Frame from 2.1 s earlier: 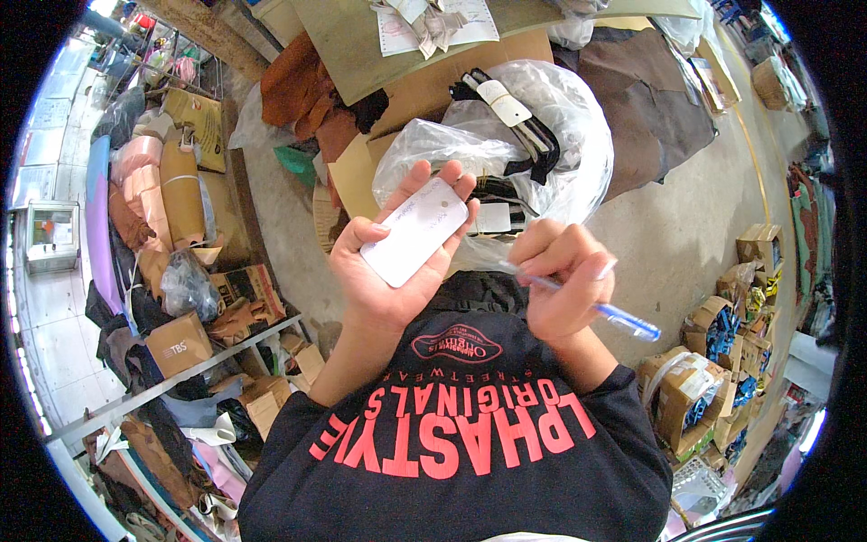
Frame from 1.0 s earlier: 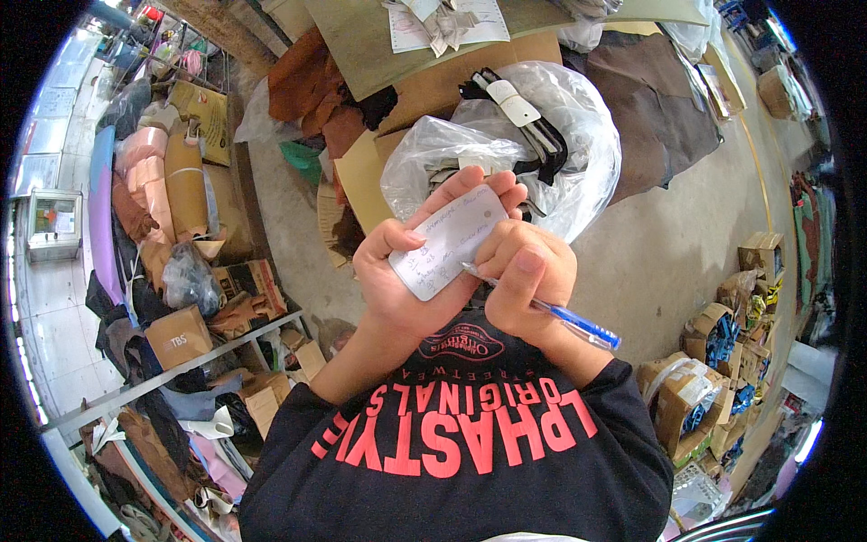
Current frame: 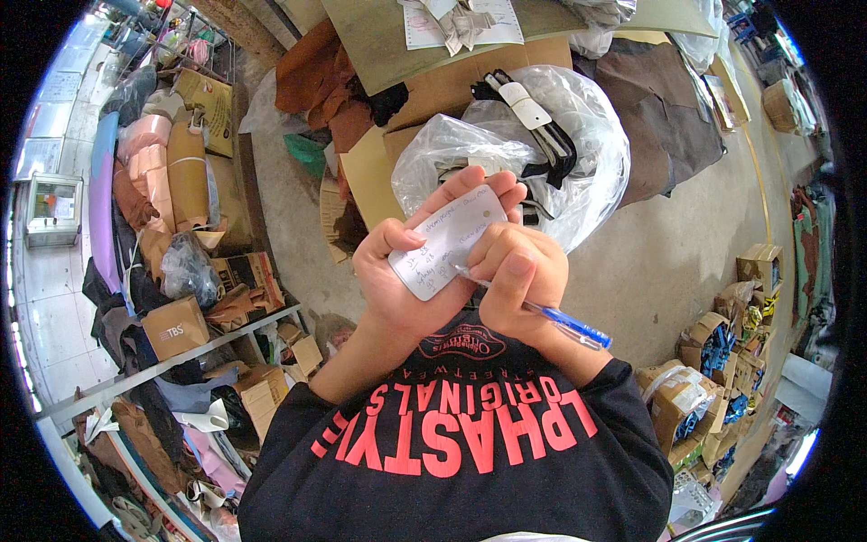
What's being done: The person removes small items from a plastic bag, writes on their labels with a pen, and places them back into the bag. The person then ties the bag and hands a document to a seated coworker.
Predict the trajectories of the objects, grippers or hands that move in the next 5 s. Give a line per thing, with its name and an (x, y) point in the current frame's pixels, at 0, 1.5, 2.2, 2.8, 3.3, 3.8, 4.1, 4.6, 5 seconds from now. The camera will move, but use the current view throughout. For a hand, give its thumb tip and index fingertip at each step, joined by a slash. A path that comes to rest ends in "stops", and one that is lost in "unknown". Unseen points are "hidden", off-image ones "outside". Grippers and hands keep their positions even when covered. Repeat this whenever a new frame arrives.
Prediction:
white label card: (446, 241) (453, 245) (418, 231) (456, 241) (464, 249) (463, 250) (462, 249) (386, 235) (378, 229)
blue ballpoint pen: (539, 310) (562, 303) (571, 167) (587, 314) (560, 330) (562, 329) (579, 311) (626, 196) (581, 106)
clear plastic bag of black strips: (451, 153) (451, 153) (489, 192) (475, 163) stops
left hand: (401, 240)/(479, 164) (412, 243)/(487, 171) (382, 231)/(435, 168) (414, 238)/(493, 164) (423, 247)/(509, 167) (423, 249)/(511, 169) (420, 248)/(506, 169) (355, 240)/(380, 181) (349, 232)/(368, 185)
right hand: (509, 248)/(488, 274) (539, 244)/(507, 275) (545, 151)/(533, 144) (571, 258)/(518, 275) (517, 264)/(511, 296) (534, 271)/(510, 291) (558, 249)/(522, 286) (632, 169)/(611, 190) (568, 119)/(577, 130)

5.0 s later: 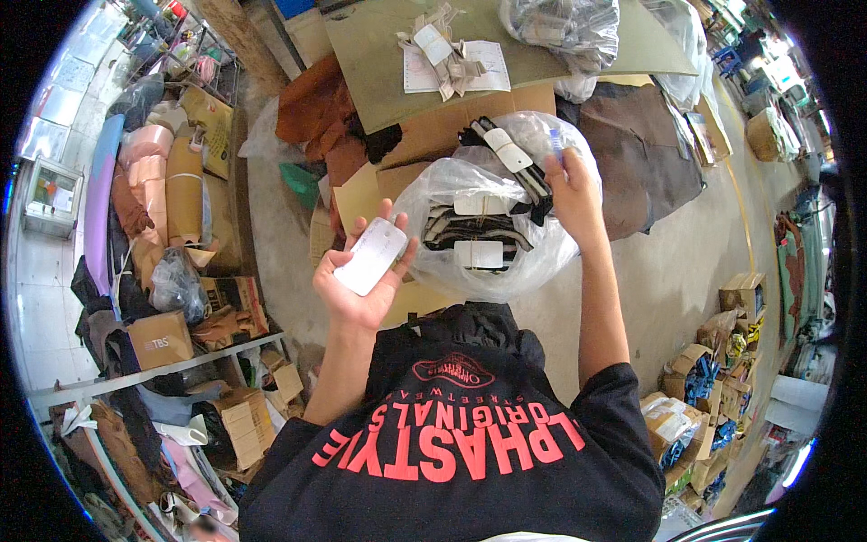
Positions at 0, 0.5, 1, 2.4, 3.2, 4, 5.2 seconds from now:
white label card: (370, 256) (380, 113) (388, 101) stops
blue ballpoint pen: (558, 149) (528, 152) hidden (593, 233) hidden (507, 234) (467, 241)
bundle of black strips with label: (512, 157) (511, 153) (592, 150) hidden hidden hidden hidden
clear plastic bag of black strips: (474, 228) (474, 228) (474, 228) (475, 233) (477, 221) (461, 231) (457, 243)
left hand: (344, 257)/(363, 216) (374, 112)/(372, 96) (358, 139)/(365, 130) (361, 257)/(370, 256) (392, 212)/(407, 208) (442, 236)/(442, 220) (463, 282)/(474, 232)
right hand: (546, 161)/(554, 172) (521, 177)/(540, 161) (558, 197)/(561, 156) (607, 230)/(598, 212) (572, 209)/(558, 199) (491, 259)/(486, 239) (464, 281)/(464, 271)

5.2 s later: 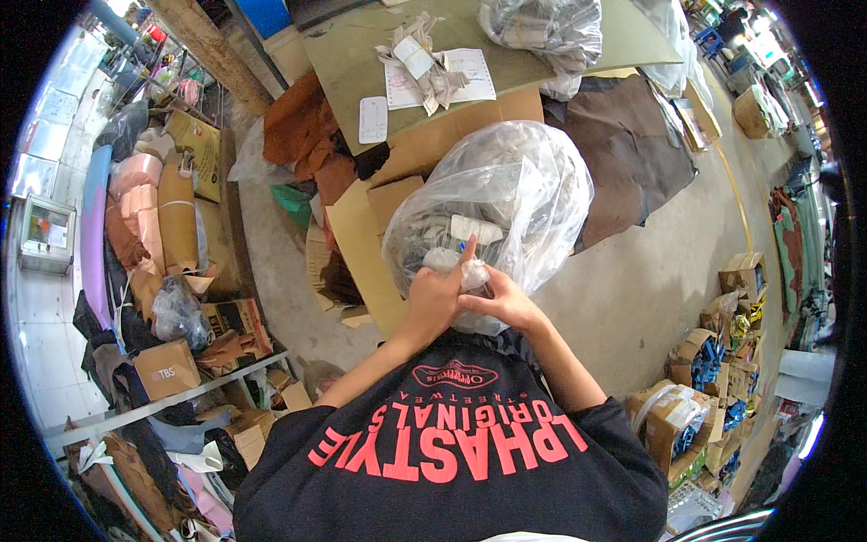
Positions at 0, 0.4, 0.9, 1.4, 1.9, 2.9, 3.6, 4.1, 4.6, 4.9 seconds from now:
blue ballpoint pen: (463, 248) (478, 255) (469, 258) (465, 259) (500, 256) (481, 245) (498, 236) (489, 235) (481, 246) (475, 243)
left hand: (463, 289)/(470, 240) (455, 270)/(445, 223) (456, 255)/(451, 247) (443, 201)/(447, 217) (447, 216)/(448, 221) (459, 238)/(472, 242) (470, 256)/(472, 242) (474, 249)/(470, 246) (467, 248)/(466, 237) (463, 234)/(471, 245)
right hand: (463, 288)/(463, 278) (471, 264)/(465, 266) (475, 268)/(478, 253) (477, 266)/(485, 267) (495, 265)/(502, 261) (464, 259)/(461, 252) (481, 241)/(469, 248) (480, 246)/(489, 236) (476, 253)/(488, 248) (474, 252)/(483, 251)

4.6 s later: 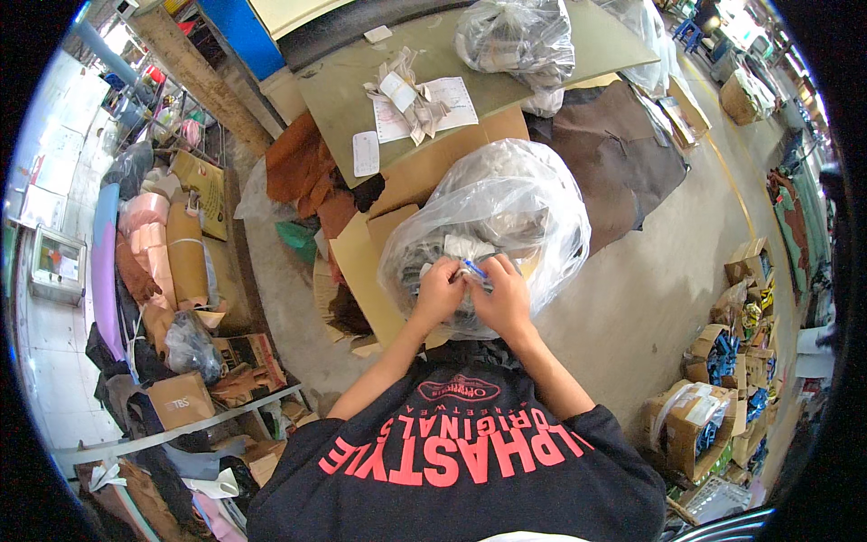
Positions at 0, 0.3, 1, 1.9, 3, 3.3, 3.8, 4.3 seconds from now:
blue ballpoint pen: (475, 271) (470, 269) (476, 280) (508, 228) (408, 85) (429, 56) (544, 40) (536, 159)
clear plastic bag of black strips: (454, 268) (453, 267) (454, 264) (477, 260) (481, 261) (471, 255) (476, 254) hidden
large clear plastic bag: (512, 206) (512, 206) (512, 206) (483, 238) (468, 207) (458, 201) (476, 217) (464, 199)
bundle of beige strips with label: (405, 96) (405, 96) (405, 96) (405, 96) (399, 93) (406, 95) (455, 96) (489, 198)
left hand: (464, 275)/(463, 264) (458, 261)/(467, 271) (456, 241)/(458, 257) (384, 262)/(367, 219) (431, 308)/(445, 233) (417, 301)/(423, 234) (398, 233)/(402, 191) (373, 198)/(365, 115)
right hand: (471, 278)/(483, 272) (469, 278)/(478, 276) (472, 294)/(481, 286) (495, 235)/(506, 226) (399, 104)/(428, 91) (425, 83)/(427, 80) (501, 73)/(488, 71) (532, 170)/(532, 150)

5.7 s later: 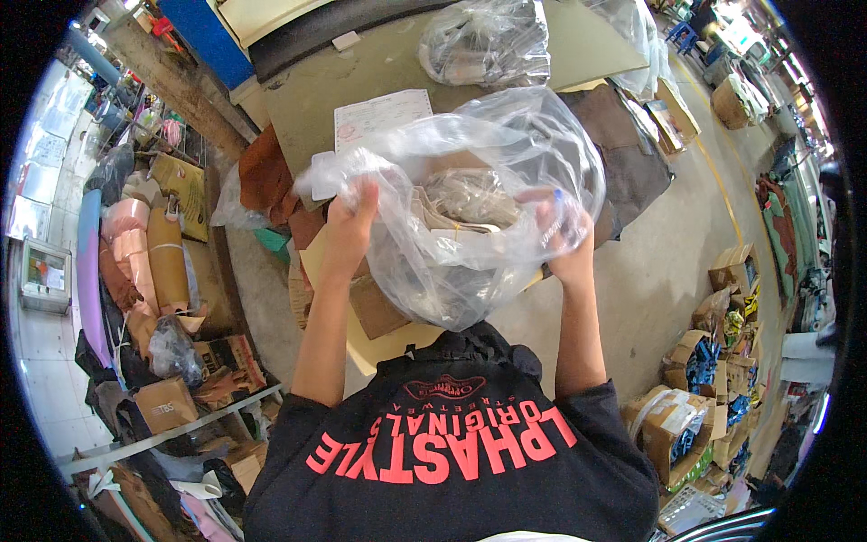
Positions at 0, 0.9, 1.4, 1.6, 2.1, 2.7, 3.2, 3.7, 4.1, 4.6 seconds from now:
blue ballpoint pen: (557, 206) hidden hidden (473, 228) (488, 206) (536, 174) (496, 211) (478, 242) (537, 186) (610, 166)
large clear plastic bag: (461, 210) (449, 218) (460, 242) (442, 249) (442, 255) (440, 246) (445, 249) (444, 249) (444, 247) (453, 240)
bundle of beige strips with label: (461, 206) (450, 235) (464, 224) (461, 227) (452, 234) (441, 242) hidden hidden hidden (444, 235)
left hand: (374, 193)/(373, 176) (297, 194)/(323, 180) (357, 255)/(396, 268) (414, 271)/(421, 235) (414, 240)/(417, 233) (369, 256)/(391, 217) (392, 232)/(414, 239) (428, 241)/(427, 229) (391, 229)/(386, 214) (370, 276)/(325, 274)
right hand: (537, 213)/(540, 194) (582, 198)/(581, 180) (556, 236)/(534, 179) (469, 263)/(470, 230) (462, 275)/(463, 181) (520, 189)/(509, 196) (477, 233)/(469, 228) (458, 265)/(462, 235) (499, 209)/(494, 198) (582, 179)/(571, 156)

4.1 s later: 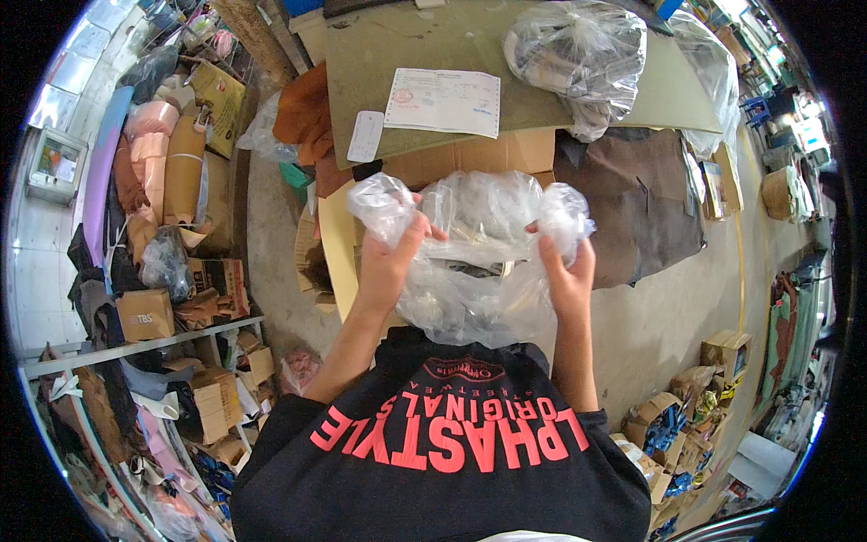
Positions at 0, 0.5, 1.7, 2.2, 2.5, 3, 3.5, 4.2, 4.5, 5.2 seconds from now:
blue ballpoint pen: (585, 228) (665, 239) (670, 259) (673, 261) (634, 237) (618, 191) (550, 234) (566, 43) (694, 56) hidden
large clear plastic bag: (471, 257) (483, 252) (494, 245) (499, 240) (484, 233) (478, 237) (484, 265) (494, 239) (480, 231) (472, 214)
bundle of beige strips with label: hidden (477, 249) (481, 247) (481, 246) (481, 243) (469, 243) hidden hidden hidden (486, 200)
knotted clear bag of grey pieces: (577, 58) (577, 58) (577, 58) (577, 58) (577, 58) (577, 58) (577, 58) (578, 54) (614, 69) (741, 314)
left hand: (423, 223)/(422, 204) (392, 292)/(343, 287) (458, 310)/(475, 294) (411, 272)/(424, 248) (328, 258)/(297, 199) (377, 232)/(397, 173) (479, 249)/(460, 197) (384, 254)/(288, 241) (451, 302)/(464, 277) (488, 262)/(508, 215)
right hand: (539, 237)/(538, 222) (634, 243)/(629, 210) (656, 235)/(635, 217) (686, 273)/(644, 209) (606, 284)/(608, 184) (568, 183)/(567, 153) (528, 241)/(532, 216) (558, 49)/(594, 44) (661, 41)/(663, 50) (633, 304)/(638, 245)

